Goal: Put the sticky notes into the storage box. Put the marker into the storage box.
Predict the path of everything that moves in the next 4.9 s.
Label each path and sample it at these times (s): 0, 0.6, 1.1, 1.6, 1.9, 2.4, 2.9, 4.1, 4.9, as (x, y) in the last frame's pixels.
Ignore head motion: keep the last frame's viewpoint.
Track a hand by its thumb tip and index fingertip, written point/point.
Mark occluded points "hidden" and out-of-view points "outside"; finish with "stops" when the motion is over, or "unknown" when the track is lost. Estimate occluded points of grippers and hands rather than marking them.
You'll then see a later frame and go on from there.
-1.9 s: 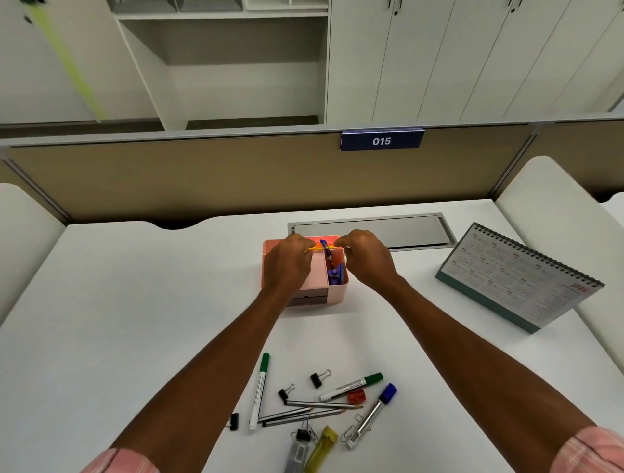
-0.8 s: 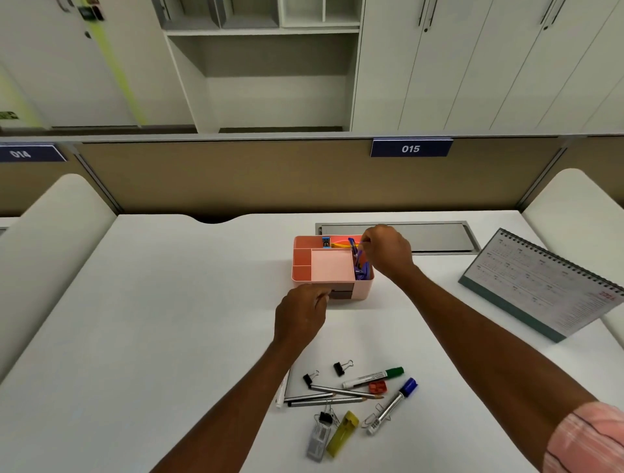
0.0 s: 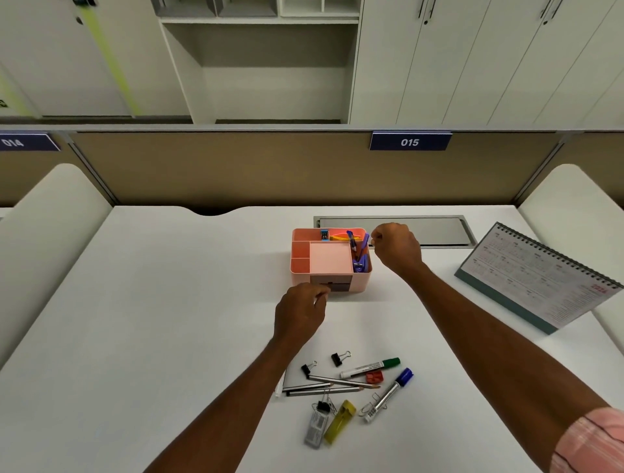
white marker with green cap: (371, 368) (371, 368) (393, 367) (351, 305) (307, 250) (300, 243) stops
white marker with blue cap: (388, 394) (388, 394) (393, 389) (388, 395) (391, 398) (394, 409) (395, 408) (365, 353) (297, 234)
white marker with green cap: (280, 384) (280, 384) (280, 384) (280, 384) (280, 384) (280, 384) (280, 384) (280, 384) (282, 367)
left hand: (326, 291)/(325, 284) (376, 359)/(373, 353) (389, 363)/(388, 358) (361, 308)/(356, 295) (303, 242)/(296, 238) (295, 233)/(290, 232) (294, 236)/(292, 234) (375, 350)/(377, 312) (294, 227)/(289, 218)
right hand: (377, 238)/(378, 242) (398, 352)/(395, 349) (395, 380)/(406, 365) (395, 374)/(407, 369) (396, 374)/(410, 374) (398, 379)/(412, 379) (397, 379)/(411, 376) (367, 336)/(376, 330) (277, 343)/(290, 329)

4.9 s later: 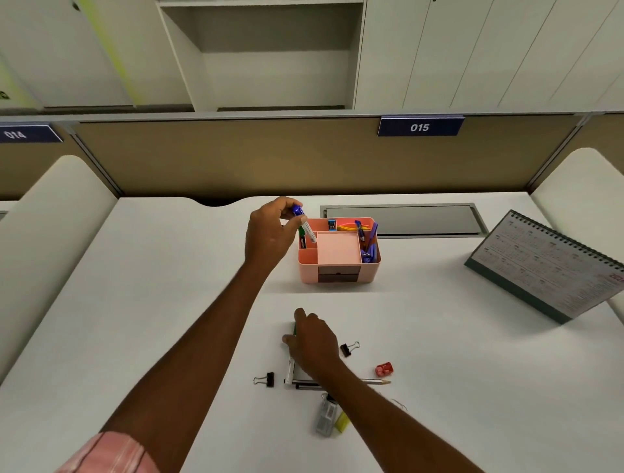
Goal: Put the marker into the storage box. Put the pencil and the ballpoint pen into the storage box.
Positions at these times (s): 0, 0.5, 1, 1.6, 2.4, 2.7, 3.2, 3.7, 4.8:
white marker with green cap: (292, 357) (298, 356) (300, 357) (304, 345) (317, 226) (315, 235) stops
black and silver striped pencil: (309, 382) (309, 382) (309, 382) (309, 382) (309, 382) (309, 382) (309, 382) (309, 382) (323, 388)
left hand: (302, 217)/(296, 208) (307, 223)/(301, 216) (308, 226)/(304, 217) (296, 245)/(287, 239) (299, 253)/(294, 262) (299, 252)/(289, 265) (298, 251)/(289, 264) (300, 262)/(290, 263) (315, 390)/(319, 380)
right hand: (286, 333)/(298, 319) (293, 332)/(298, 309) (293, 332)/(299, 309) (299, 318)/(306, 310) (321, 214)/(325, 210) (315, 227)/(320, 225) (315, 231)/(317, 223) (328, 256)/(331, 243) (405, 401)/(390, 399)

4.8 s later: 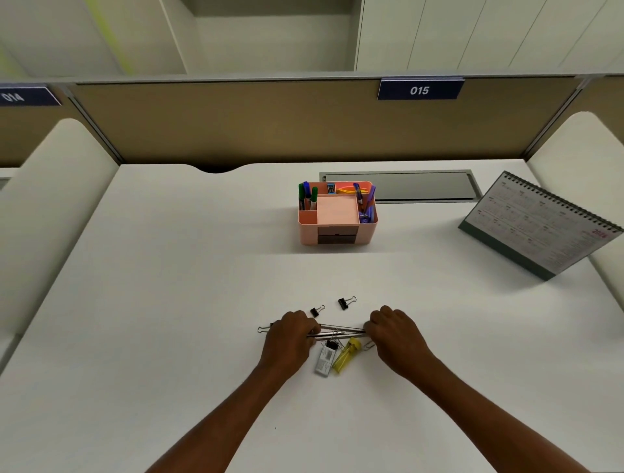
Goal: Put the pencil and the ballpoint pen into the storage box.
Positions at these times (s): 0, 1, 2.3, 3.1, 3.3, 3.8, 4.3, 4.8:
black and silver striped pencil: (351, 329) (349, 223) (300, 204) stops
black and silver striped pencil: (322, 334) (318, 313) (306, 289) (292, 213) (308, 195) (305, 213) (304, 211) (301, 208)
black and silver striped pencil: (338, 335) (338, 335) (338, 335) (338, 335) (338, 335) (331, 332) (326, 323) (310, 267)
left hand: (315, 336)/(319, 329) (312, 322)/(316, 315) (304, 303)/(306, 292) (286, 232)/(280, 216) (300, 279)/(300, 267) (315, 332)/(312, 324) (307, 325)/(307, 327) (299, 292)/(298, 292)
right hand: (397, 346)/(383, 344) (361, 223)/(358, 218) (307, 192)/(299, 179) (295, 189)/(295, 188) (313, 171)/(314, 172) (305, 203)/(305, 203) (307, 207)/(307, 206) (320, 216)/(322, 217)

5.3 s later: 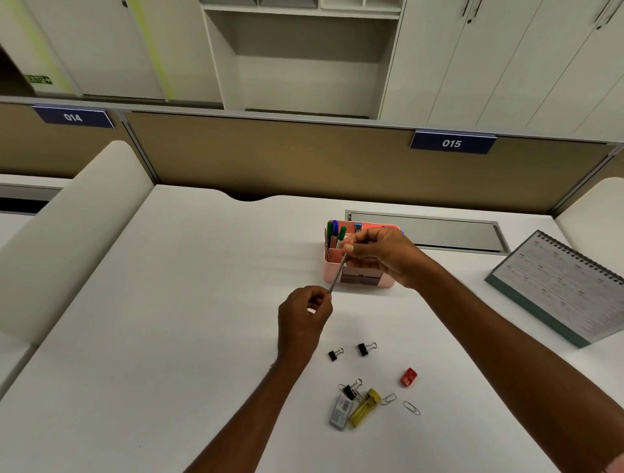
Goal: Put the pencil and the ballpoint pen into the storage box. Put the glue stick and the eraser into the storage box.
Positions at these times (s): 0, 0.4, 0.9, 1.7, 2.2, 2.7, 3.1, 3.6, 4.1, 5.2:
black and silver striped pencil: (337, 274) (343, 240) (338, 245) (330, 244) stops
yellow glue stick: (365, 408) (365, 408) (365, 408) (365, 408) (368, 406) (378, 405) (376, 369) (366, 258) (352, 247) (349, 247)
left hand: (326, 300)/(328, 297) (312, 311)/(313, 303) (286, 374)/(296, 356) (312, 396)/(323, 387) (372, 420)/(367, 396) (373, 430)/(376, 413) (367, 370)/(373, 354) (359, 339)/(356, 318) (345, 351)/(350, 336) (420, 372)/(405, 351)
right hand: (348, 250)/(346, 246) (349, 215)/(351, 214) (336, 233)/(336, 232) (338, 238)/(336, 239) (374, 312)/(367, 303) (399, 408)/(373, 391) (392, 379)/(384, 360) (369, 267)/(375, 256) (352, 254)/(357, 240) (410, 337)/(407, 332)

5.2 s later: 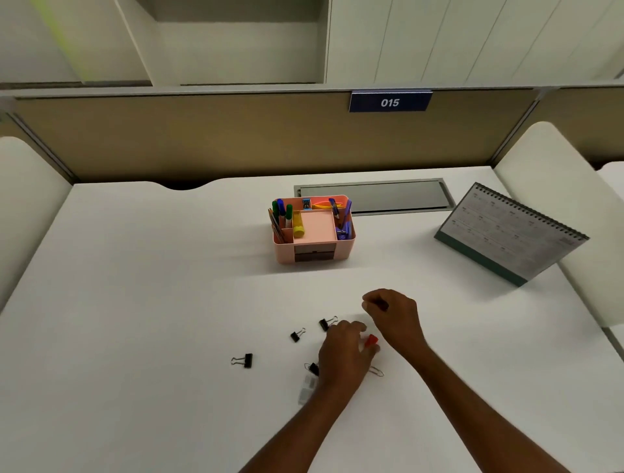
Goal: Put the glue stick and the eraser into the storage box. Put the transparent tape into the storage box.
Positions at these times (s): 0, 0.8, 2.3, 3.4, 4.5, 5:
small red sharpener: (371, 341) (372, 316) (311, 222) (306, 217) stops
small clear gray plastic case: (308, 389) (308, 389) (308, 389) (308, 389) (330, 348) (335, 282)
left hand: (379, 338)/(364, 320) (365, 302)/(373, 312) (309, 314)/(321, 318) (305, 335)/(304, 328) (335, 345)/(329, 343) (319, 294)/(314, 298)
right hand: (367, 305)/(364, 301) (377, 322)/(374, 306) (311, 228)/(311, 217) (327, 245)/(328, 239) (336, 365)/(334, 348) (345, 282)/(340, 264)

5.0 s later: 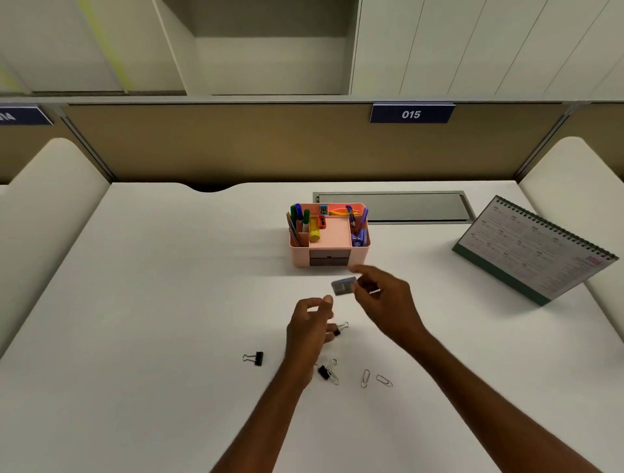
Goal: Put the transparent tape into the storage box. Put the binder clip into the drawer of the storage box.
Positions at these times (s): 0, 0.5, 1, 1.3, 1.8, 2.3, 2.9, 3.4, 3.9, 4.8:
small clear gray plastic case: (345, 286) (330, 203) (318, 205) (319, 207) (315, 206) (316, 206) hidden hidden hidden hidden
left hand: (329, 296)/(324, 300) (332, 316)/(315, 292) (346, 325)/(315, 292) (345, 325)/(315, 292) (345, 326)/(315, 291) (345, 327)/(316, 290) (345, 327)/(315, 291) (342, 326)/(315, 291) (342, 328)/(314, 293) (339, 335)/(314, 301)
right hand: (356, 286)/(351, 269) (342, 209)/(335, 194) (320, 209)/(318, 199) (320, 208)/(318, 202) (317, 208)/(316, 203) (320, 212)/(313, 206) (321, 211)/(313, 207) (333, 209)/(317, 203) (335, 281)/(330, 262) (334, 291)/(329, 262)

